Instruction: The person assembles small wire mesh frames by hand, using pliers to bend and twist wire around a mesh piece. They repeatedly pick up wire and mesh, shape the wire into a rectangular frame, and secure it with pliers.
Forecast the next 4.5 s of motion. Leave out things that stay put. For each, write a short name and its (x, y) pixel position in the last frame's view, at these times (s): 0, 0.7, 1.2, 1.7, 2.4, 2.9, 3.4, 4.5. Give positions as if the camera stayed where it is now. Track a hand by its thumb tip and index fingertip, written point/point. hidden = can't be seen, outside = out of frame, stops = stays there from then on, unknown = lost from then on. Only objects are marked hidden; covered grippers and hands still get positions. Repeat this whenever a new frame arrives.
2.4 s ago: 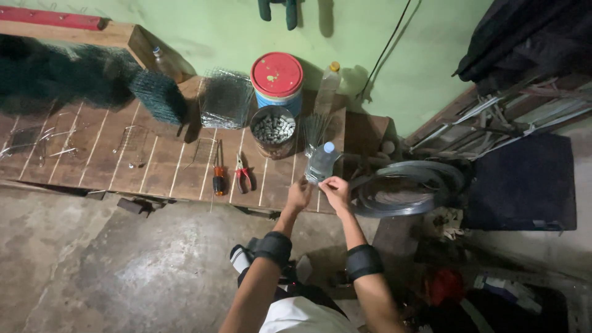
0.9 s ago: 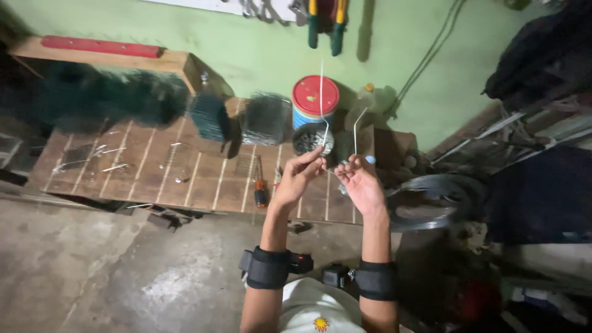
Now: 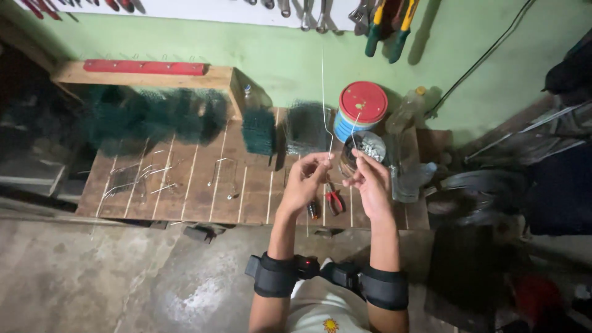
bent wire frame: (332, 148) (351, 130) (332, 127) (288, 125) (219, 127) (202, 130) (200, 132) (231, 131)
left hand: (327, 163)/(333, 157) (345, 143)/(348, 138) (327, 138)/(331, 135) (282, 135)/(287, 128) (211, 138)/(214, 129) (196, 143)/(200, 133) (193, 146)/(197, 135) (219, 142)/(227, 131)
right hand: (361, 161)/(353, 151) (369, 145)/(364, 135) (357, 140)/(350, 138) (316, 134)/(311, 129) (281, 150)/(286, 142) (263, 139)/(275, 101) (263, 138)/(267, 102) (267, 146)/(270, 139)

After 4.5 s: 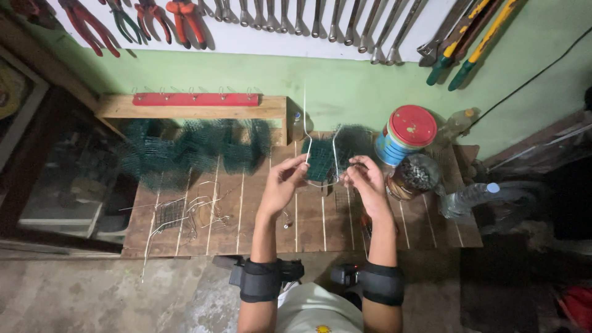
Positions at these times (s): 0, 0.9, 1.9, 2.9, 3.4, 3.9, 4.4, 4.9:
bent wire frame: (313, 154) (328, 157) (330, 151) (331, 155) (332, 156) (333, 156) (337, 149) (346, 143)
small wire mesh piece: (346, 166) (341, 179) (338, 162) (337, 166) (337, 163) (338, 164) (343, 157) (354, 148)
left hand: (306, 166)/(309, 155) (315, 179)/(325, 161) (323, 163)/(326, 162) (324, 165)/(329, 162) (323, 164)/(329, 161) (325, 166)/(329, 162) (330, 160)/(334, 158) (338, 154)/(342, 149)
right hand: (349, 169)/(350, 161) (351, 173)/(354, 171) (352, 165)/(354, 153) (352, 164)/(358, 160) (360, 160)/(356, 157) (358, 163)/(356, 161) (381, 158)/(378, 147) (372, 202)/(376, 199)

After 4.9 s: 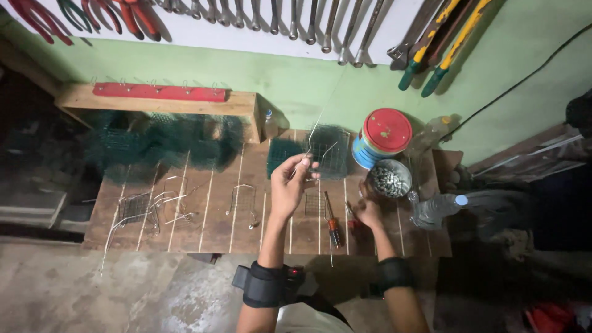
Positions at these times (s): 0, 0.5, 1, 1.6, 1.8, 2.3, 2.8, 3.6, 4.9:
bent wire frame: (314, 150) (315, 145) (326, 150) (338, 157) (339, 158) stops
small wire mesh piece: (323, 155) (324, 151) (333, 154) (344, 167) (345, 169) (346, 169) (343, 169) stops
red-handled needle-nose pliers: (352, 218) (350, 213) (370, 168) (358, 177) stops
left hand: (305, 161)/(311, 156) (308, 161)/(314, 154) (317, 164)/(324, 158) (326, 167)/(332, 161) (328, 168)/(334, 164) (330, 171)/(336, 164) (325, 169)/(331, 164) (322, 171)/(328, 165) (324, 174)/(330, 168)
right hand: (354, 205)/(359, 202) (348, 221)/(357, 218) (366, 174)/(367, 169) (365, 177)/(354, 177) (365, 178)/(355, 178) (367, 180)/(352, 179) (352, 188)/(347, 182) (343, 185)/(343, 173) (348, 187)/(346, 175)

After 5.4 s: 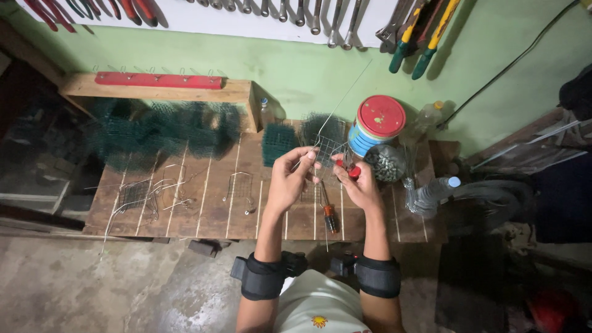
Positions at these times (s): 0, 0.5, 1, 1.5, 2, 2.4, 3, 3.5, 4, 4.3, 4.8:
red-handled needle-nose pliers: (348, 165) (347, 166) (347, 170) (344, 172) (348, 169) (361, 165) (381, 175) (382, 174) (386, 170) (375, 160) (363, 163)
right hand: (335, 169)/(333, 160) (336, 169)/(337, 159) (328, 185)/(334, 174) (327, 182)/(334, 173) (335, 172)/(335, 163) (346, 166)/(349, 155) (351, 164)/(369, 167) (355, 160)/(372, 165) (386, 155)/(383, 159) (363, 153)/(362, 155) (351, 156)/(356, 151)

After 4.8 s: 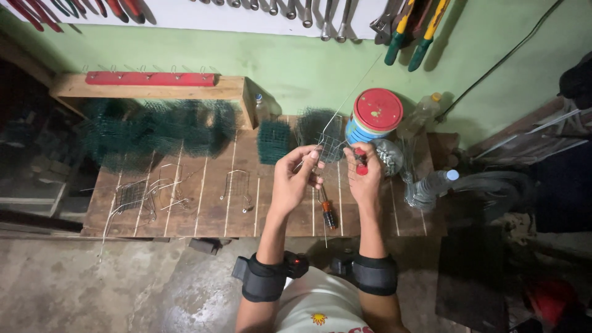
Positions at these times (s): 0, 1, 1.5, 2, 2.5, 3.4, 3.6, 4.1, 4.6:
bent wire frame: (327, 141) (331, 145) (331, 146) (333, 148) (333, 150) (313, 142) (303, 139) (287, 138) (276, 139)
small wire mesh piece: (331, 150) (333, 154) (334, 155) (335, 158) (335, 159) (319, 152) (304, 148) (288, 149) (278, 149)
red-handled needle-nose pliers: (360, 159) (364, 159) (365, 160) (367, 162) (365, 162) (350, 160) (335, 163) (319, 163) (311, 163)
left hand: (315, 154)/(321, 149) (318, 158)/(325, 154) (318, 159)/(325, 155) (320, 161)/(326, 157) (319, 163)/(327, 161) (300, 157)/(307, 151) (290, 152)/(297, 146) (271, 151)/(280, 145) (261, 151)/(271, 146)
right hand: (348, 153)/(352, 147) (360, 154)/(365, 150) (359, 153)/(366, 153) (363, 148)/(370, 152) (361, 154)/(369, 154) (339, 154)/(344, 149) (321, 159)/(330, 154) (303, 156)/(311, 156) (296, 156)/(302, 159)

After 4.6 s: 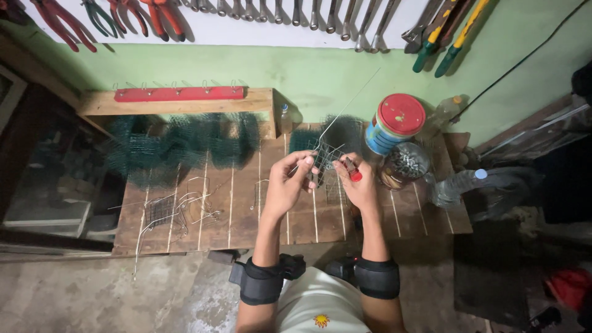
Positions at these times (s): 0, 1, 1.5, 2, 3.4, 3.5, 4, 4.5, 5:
red-handled needle-nose pliers: (352, 169) (346, 173) (341, 179) (342, 177) (365, 168) stops
right hand: (336, 163)/(341, 165) (330, 164)/(337, 169) (324, 172)/(327, 171) (328, 169)/(331, 170) (345, 160)/(344, 154) (344, 161)/(345, 152) (343, 157)/(346, 152) (344, 159)/(344, 152) (346, 160)/(347, 155)

